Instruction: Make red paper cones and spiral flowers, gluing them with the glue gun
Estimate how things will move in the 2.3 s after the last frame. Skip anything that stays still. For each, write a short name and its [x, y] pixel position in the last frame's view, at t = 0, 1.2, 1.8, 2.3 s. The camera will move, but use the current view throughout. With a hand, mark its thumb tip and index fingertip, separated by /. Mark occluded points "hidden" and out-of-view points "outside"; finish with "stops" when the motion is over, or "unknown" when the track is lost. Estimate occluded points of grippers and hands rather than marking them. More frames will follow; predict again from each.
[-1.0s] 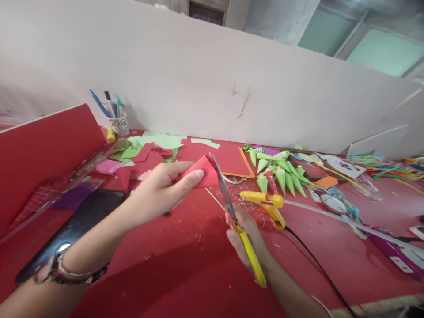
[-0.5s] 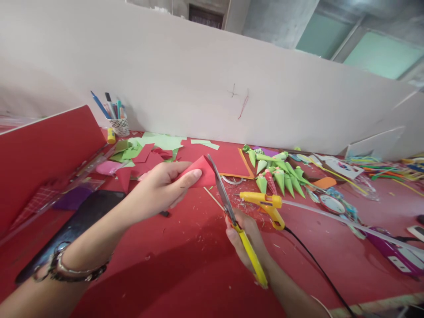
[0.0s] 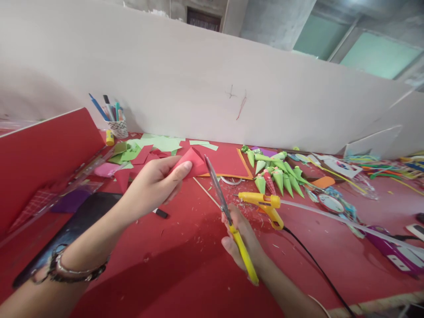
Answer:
plain red paper cone: [193, 163] [197, 171] stops
left hand: [190, 163]/[174, 185] [195, 173]/[177, 189] stops
right hand: [221, 235]/[226, 226] [222, 231]/[227, 227] [221, 229]/[229, 232] [221, 230]/[230, 234]

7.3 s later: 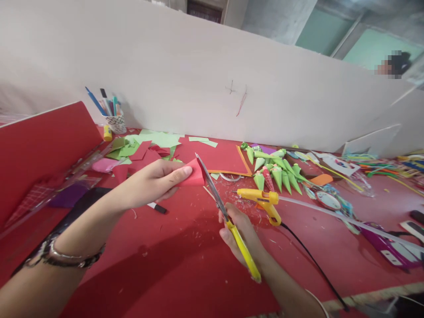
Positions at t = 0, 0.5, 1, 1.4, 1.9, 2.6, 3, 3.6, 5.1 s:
scissors with yellow and red handles: hidden [228, 221] [226, 221] [214, 225] [212, 218] [205, 215] stops
plain red paper cone: [193, 173] [192, 172] [175, 150] [148, 137] [18, 74] [157, 179] [146, 187] [143, 196] [155, 206]
left hand: [192, 170]/[174, 189] [193, 169]/[173, 188] [175, 147]/[161, 173] [152, 131]/[156, 155] [4, 65]/[69, 113] [167, 189]/[148, 200] [161, 196]/[153, 204] [160, 201]/[149, 213] [167, 211]/[164, 218]

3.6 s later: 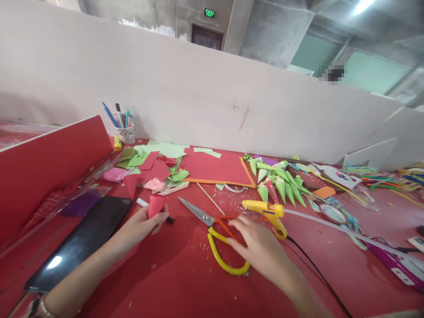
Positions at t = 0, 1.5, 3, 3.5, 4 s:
plain red paper cone: [156, 206] [165, 216] [174, 227] stops
red and green striped paper cone stack: [272, 191] [272, 191] hidden hidden [264, 173]
left hand: [172, 211]/[161, 224] [177, 222]/[173, 228] [179, 235]/[174, 239] [177, 233]/[173, 237] [175, 233]/[173, 237]
right hand: [234, 239]/[232, 232] [299, 227]/[302, 221] unknown

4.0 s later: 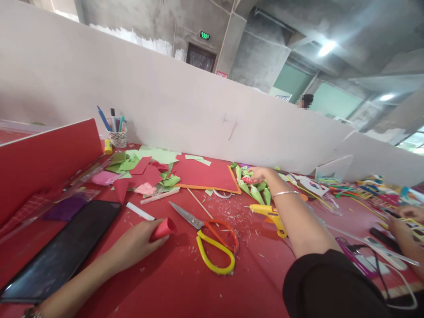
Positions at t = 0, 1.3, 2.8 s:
stack of nested red paper cones: [33, 209] [33, 209] [109, 187]
left hand: [166, 236]/[163, 240] [157, 235]/[163, 226] [122, 191]/[111, 185]
right hand: [247, 175]/[249, 173] [195, 187]/[196, 180] unknown

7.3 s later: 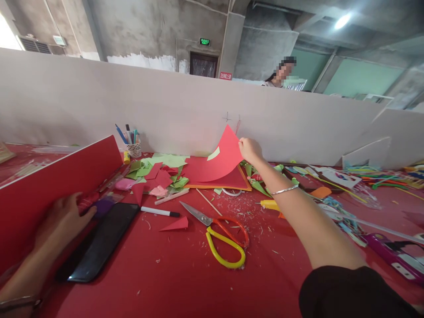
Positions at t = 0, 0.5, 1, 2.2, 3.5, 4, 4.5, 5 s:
red paper sheet: [217, 163] [229, 147] [231, 141] [198, 196] [206, 235] [207, 236] stops
stack of nested red paper cones: [86, 203] [82, 208] [77, 214] stops
left hand: [95, 203]/[80, 194] [114, 195]/[101, 184] [136, 197]/[131, 177] [189, 210]/[191, 210] [193, 229]/[198, 228] [195, 230]/[199, 227] [195, 228]/[200, 228] [195, 227]/[202, 222]
right hand: [240, 143]/[240, 146] [255, 133]/[251, 135] [276, 129]/[271, 131] [190, 246]/[190, 246] [223, 215]/[220, 213] [222, 218]/[221, 215] [224, 218]/[222, 216] [225, 217]/[223, 218]

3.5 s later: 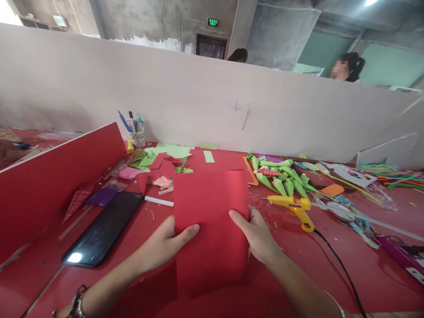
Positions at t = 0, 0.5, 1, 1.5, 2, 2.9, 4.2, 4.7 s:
red paper sheet: [211, 230] [212, 230] [214, 231] [215, 231] [215, 231] [211, 233] [215, 229] [157, 253]
left hand: [198, 223]/[202, 221] [200, 224]/[204, 221] [200, 222]/[205, 222] [200, 221]/[207, 216] [200, 220]/[207, 217] [197, 221]/[198, 231] [199, 200]/[199, 199] [154, 207]/[157, 216]
right hand: [230, 210]/[226, 207] [229, 213]/[227, 209] [231, 212]/[228, 210] [232, 212]/[229, 212] [232, 210]/[228, 212] [232, 211]/[229, 219] [245, 199]/[250, 211] [232, 235]/[229, 222]

